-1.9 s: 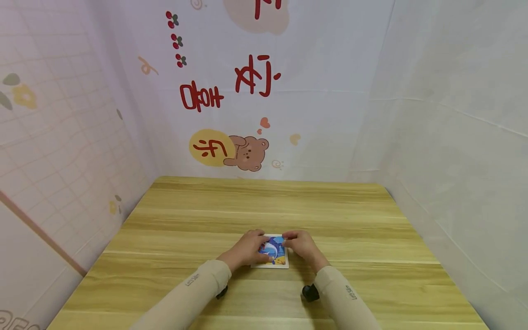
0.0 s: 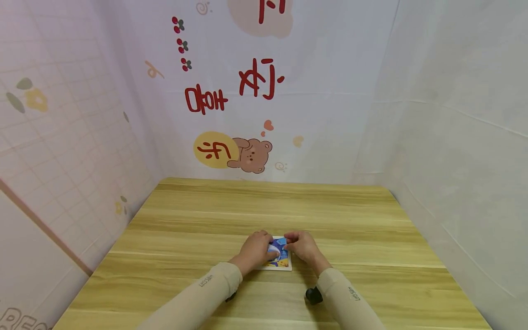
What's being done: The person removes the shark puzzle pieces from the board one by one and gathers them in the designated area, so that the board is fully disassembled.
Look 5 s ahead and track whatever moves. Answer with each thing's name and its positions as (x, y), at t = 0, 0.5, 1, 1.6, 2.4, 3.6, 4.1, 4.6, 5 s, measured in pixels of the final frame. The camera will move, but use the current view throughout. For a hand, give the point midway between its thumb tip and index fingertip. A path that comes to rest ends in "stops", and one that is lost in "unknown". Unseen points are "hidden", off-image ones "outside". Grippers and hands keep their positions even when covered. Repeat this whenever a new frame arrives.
light blue corner puzzle piece: (282, 242) (282, 242) (284, 241) (296, 236) (327, 238) (336, 245) stops
right hand: (285, 245) (284, 245) (287, 241) (299, 237) (330, 239) (340, 248) (340, 248) (341, 246) (339, 242)

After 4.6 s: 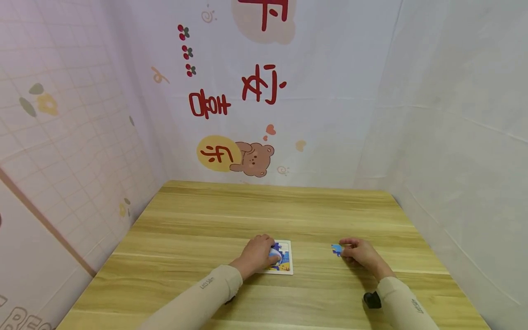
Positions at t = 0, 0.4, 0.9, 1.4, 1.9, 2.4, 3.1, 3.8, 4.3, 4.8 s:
right hand: (342, 250) (341, 246) (323, 239) (308, 235) (295, 237) (286, 241) (282, 247) stops

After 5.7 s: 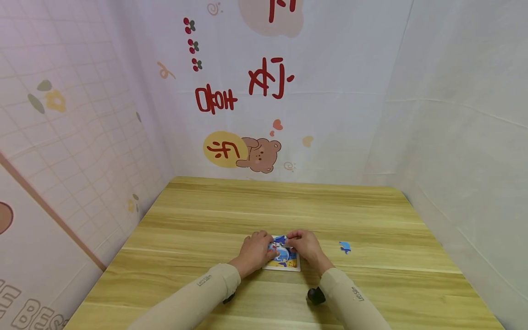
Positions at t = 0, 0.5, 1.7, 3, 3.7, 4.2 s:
dark blue edge puzzle piece: (281, 239) (283, 239) (297, 238) (327, 236) (328, 243) (330, 244)
right hand: (286, 243) (288, 242) (304, 240) (335, 240) (335, 247) (337, 248)

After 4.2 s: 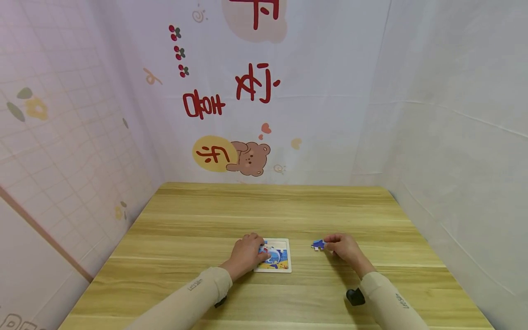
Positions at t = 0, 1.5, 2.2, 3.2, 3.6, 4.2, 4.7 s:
right hand: (326, 248) (302, 239) (276, 242) (266, 245) stops

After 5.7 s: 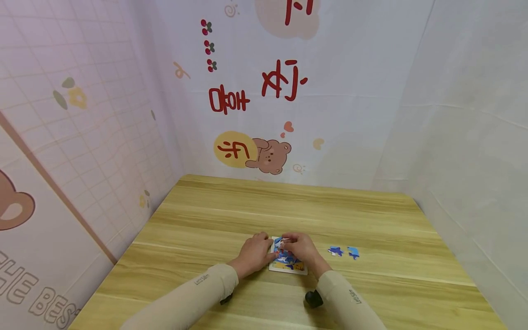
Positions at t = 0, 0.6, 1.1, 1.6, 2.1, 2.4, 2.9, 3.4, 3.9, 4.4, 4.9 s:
blue and white corner puzzle piece: (279, 242) (279, 242) (282, 239) (301, 234) (316, 239) (315, 243) (314, 247) (314, 247) (315, 248) (314, 248) hidden
left hand: (275, 253) (275, 254) (275, 253) (275, 253) (276, 253) (276, 253) (276, 253) (276, 253) (276, 252) (277, 251) (287, 258)
right hand: (281, 243) (281, 243) (285, 238) (305, 235) (319, 240) (319, 245) (318, 249) (319, 250) (319, 250) (315, 248) (304, 257)

